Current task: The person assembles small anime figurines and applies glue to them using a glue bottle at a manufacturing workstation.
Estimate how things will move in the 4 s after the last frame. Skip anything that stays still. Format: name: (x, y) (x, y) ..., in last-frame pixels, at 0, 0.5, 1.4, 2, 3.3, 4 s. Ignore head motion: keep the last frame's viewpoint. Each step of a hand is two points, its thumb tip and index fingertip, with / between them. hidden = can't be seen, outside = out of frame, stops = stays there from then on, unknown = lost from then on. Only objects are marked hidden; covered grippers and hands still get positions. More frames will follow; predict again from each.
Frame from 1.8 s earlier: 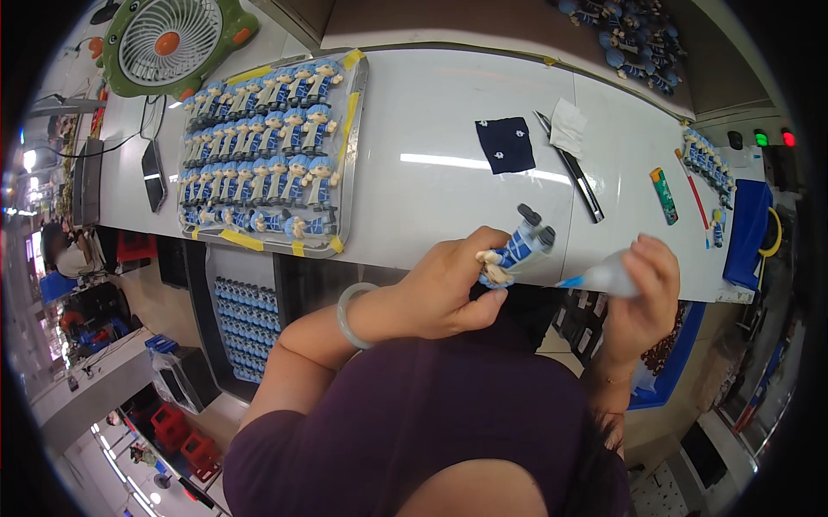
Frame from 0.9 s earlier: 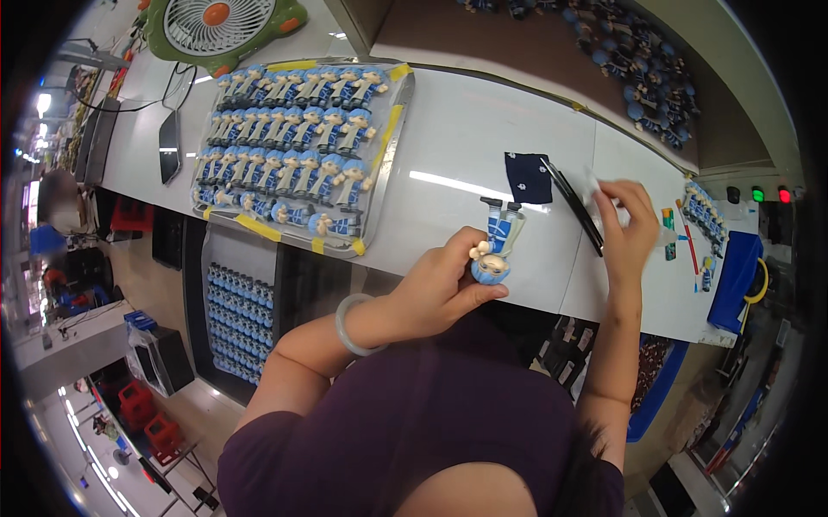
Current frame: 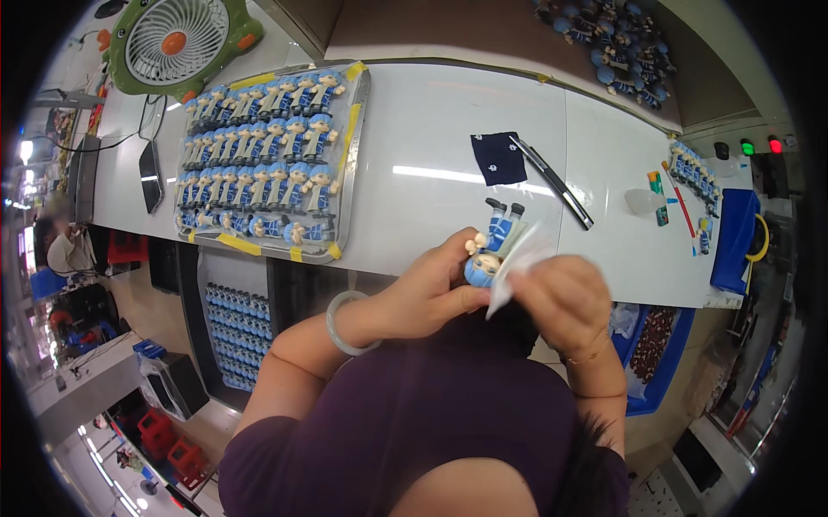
blue-haired anime figurine: (493, 242) (491, 245) (492, 263) (501, 260) (487, 256) (492, 256)
glue bottle with blue nozzle: (642, 202) (642, 202) (606, 263) (574, 290) stops
white tissue: (514, 264) (573, 155) stops
left hand: (494, 305)/(498, 265) (494, 296)/(491, 254) (510, 305)/(517, 252) (496, 299)/(508, 264) (472, 285)/(478, 237) (473, 288)/(479, 222)
right hand: (540, 284)/(531, 269) (659, 237)/(704, 243) (591, 273)/(601, 241) (550, 301)/(564, 273) (583, 299)/(583, 281) (591, 305)/(580, 280)

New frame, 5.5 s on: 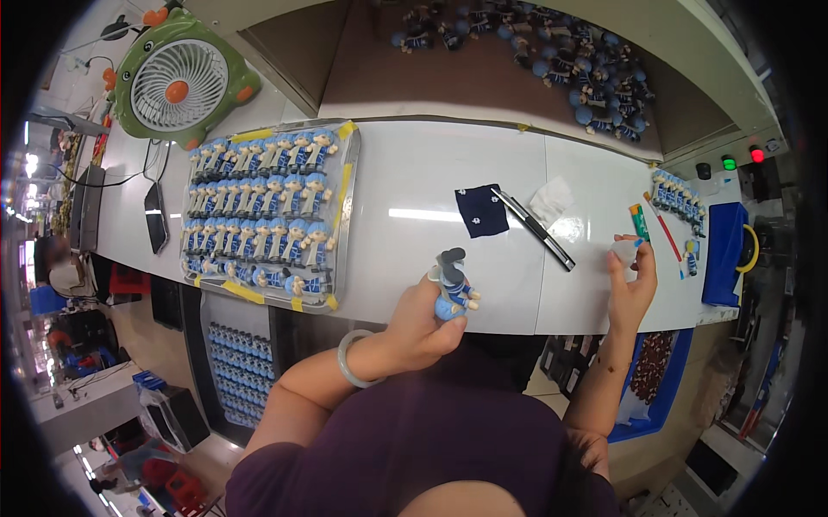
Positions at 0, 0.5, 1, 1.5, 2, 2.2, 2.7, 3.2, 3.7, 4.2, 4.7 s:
blue-haired anime figurine: (452, 286) (492, 315) (495, 324) (499, 328) (497, 342) (498, 343) (504, 334) (504, 337) (484, 313) (482, 319) (488, 321)
glue bottle with blue nozzle: (626, 251) (617, 250) (617, 250) (617, 250) (617, 250) (617, 250) (617, 250) (617, 250) (620, 244) (546, 327) (559, 336)
left hand: (460, 321)/(461, 293) (462, 323)/(491, 358) (459, 278)/(494, 335) (470, 275)/(475, 338) (477, 286)/(495, 337) (478, 286)/(493, 340) (484, 290)/(500, 330) (489, 372)/(513, 336) (476, 354)/(482, 310) (473, 350)/(473, 308) (477, 346)/(476, 308)
right hand: (611, 261)/(623, 248) (605, 314)/(633, 276) (497, 349)/(507, 316) (491, 373)/(522, 330) (476, 393)/(522, 353) (476, 394)/(521, 355) (490, 375)/(529, 340) (512, 331)/(525, 318) (616, 253)/(641, 231) (533, 332)/(543, 307) (554, 331)/(556, 316)

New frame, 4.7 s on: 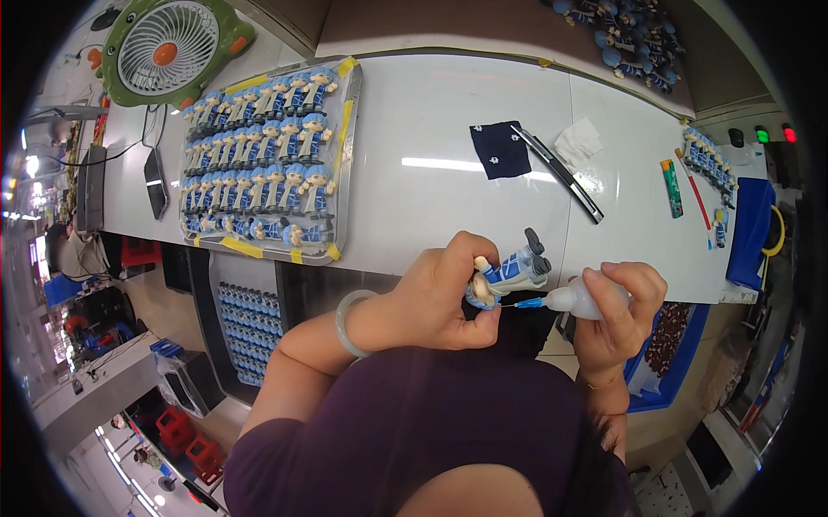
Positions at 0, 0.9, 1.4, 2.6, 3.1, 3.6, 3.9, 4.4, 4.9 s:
blue-haired anime figurine: (507, 275) (510, 270) (509, 272) (280, 203) hidden hidden hidden hidden hidden
glue bottle with blue nozzle: (586, 299) (595, 306) (593, 305) (662, 204) (661, 202) (659, 207) (651, 202) stops
left hand: (493, 305)/(494, 260) (495, 305)/(495, 261) (496, 303)/(496, 259) (291, 212)/(286, 176) (235, 83)/(233, 79) (403, 75)/(396, 63) outside outside outside
right hand: (580, 293)/(585, 275) (591, 302)/(585, 291) (591, 300)/(585, 294) (648, 205)/(659, 192) (646, 203)/(657, 190) (637, 206)/(652, 199) (630, 199)/(648, 195) (633, 199)/(658, 188) (633, 196)/(666, 183)

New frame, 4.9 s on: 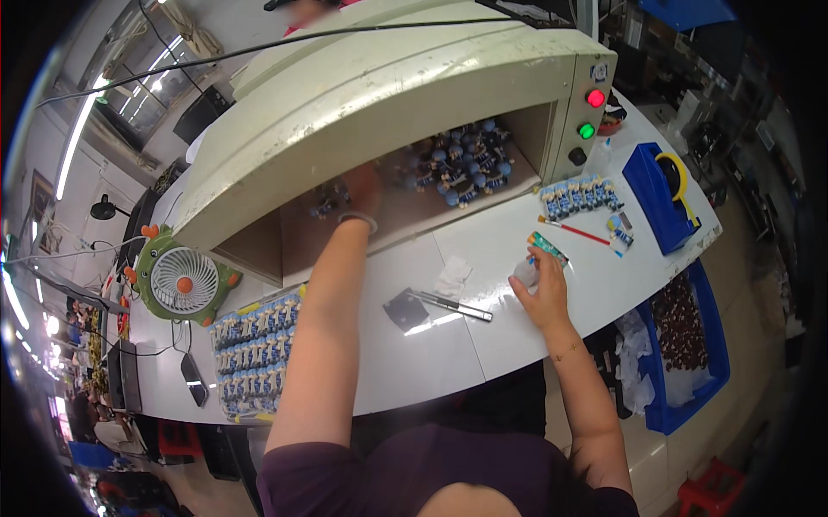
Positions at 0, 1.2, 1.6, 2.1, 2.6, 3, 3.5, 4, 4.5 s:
blue-haired anime figurine: hidden (446, 399) (430, 396) (429, 393) (428, 393) (421, 396) stops
glue bottle with blue nozzle: (527, 273) (499, 284) (499, 284) (521, 273) (485, 369) (472, 389) (470, 394) stops
left hand: (374, 161)/(370, 144) (434, 426)/(446, 387) (435, 428)/(437, 388) (438, 424)/(421, 391) (439, 421)/(418, 405) (432, 419)/(414, 409) stops
right hand: (515, 282)/(534, 253) (437, 415)/(444, 385) (512, 325)/(529, 290) (515, 285)/(525, 260) (489, 384)/(487, 356) (479, 391)/(471, 375) (486, 388)/(470, 386) (486, 388)/(468, 391) (487, 387)/(468, 392)

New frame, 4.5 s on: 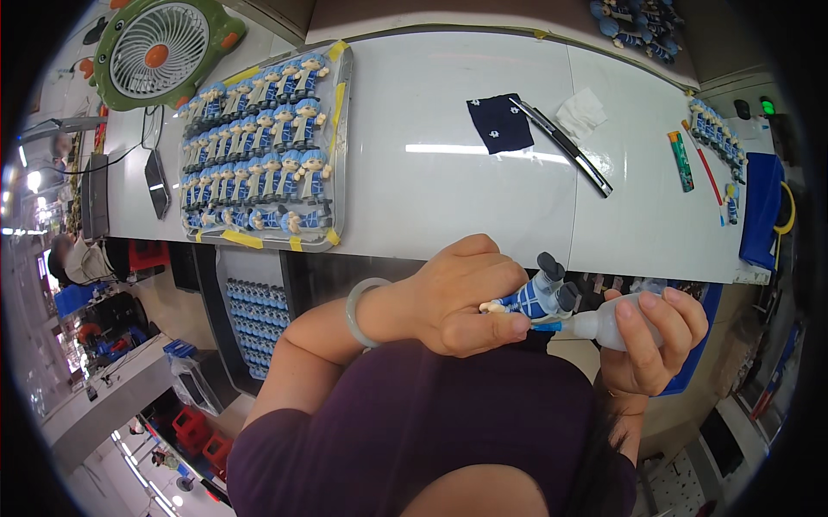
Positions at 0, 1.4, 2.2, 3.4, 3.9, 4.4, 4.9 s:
blue-haired anime figurine: (536, 296) (532, 293) (544, 269) (519, 309) (515, 291) (509, 300) (511, 299)
glue bottle with blue nozzle: (615, 323) (647, 291) (609, 276) (599, 299) (600, 293) (601, 299) (612, 315)
left hand: (529, 324)/(529, 323) (518, 329)/(533, 322) (530, 298)/(549, 262) (530, 323)/(553, 261) (528, 318)/(530, 229) (519, 313)/(528, 258) (518, 301)/(523, 244)
right hand: (608, 302)/(608, 313) (605, 284)/(640, 268) (567, 291)/(598, 255) (550, 322)/(582, 290) (573, 311)/(595, 275) (583, 296)/(598, 272) (609, 300)/(618, 296)

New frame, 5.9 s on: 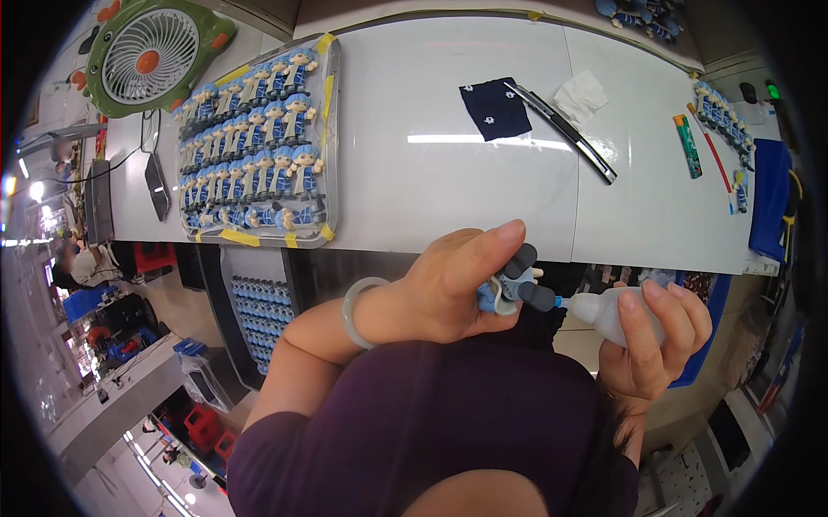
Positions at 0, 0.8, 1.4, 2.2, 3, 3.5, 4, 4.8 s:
blue-haired anime figurine: (511, 286) (510, 274) (496, 300) (511, 288) (520, 282) (521, 287) (523, 285) (509, 268)
glue bottle with blue nozzle: (613, 314) (658, 288) (652, 248) (628, 289) (617, 295) (618, 301) (616, 301) (641, 289)
left hand: (516, 282)/(522, 220) (516, 282)/(517, 208) (494, 284)/(476, 294) (514, 301)/(515, 234) (510, 294)/(523, 220) (505, 296)/(532, 230) (509, 293)/(537, 228) (511, 294)/(513, 194)
right hand: (616, 301)/(613, 301) (640, 274)/(662, 257) (621, 250)/(642, 226) (599, 286)/(623, 260) (614, 285)/(620, 276) (617, 292)/(618, 284) (620, 301)/(617, 285) (637, 276)/(651, 260)

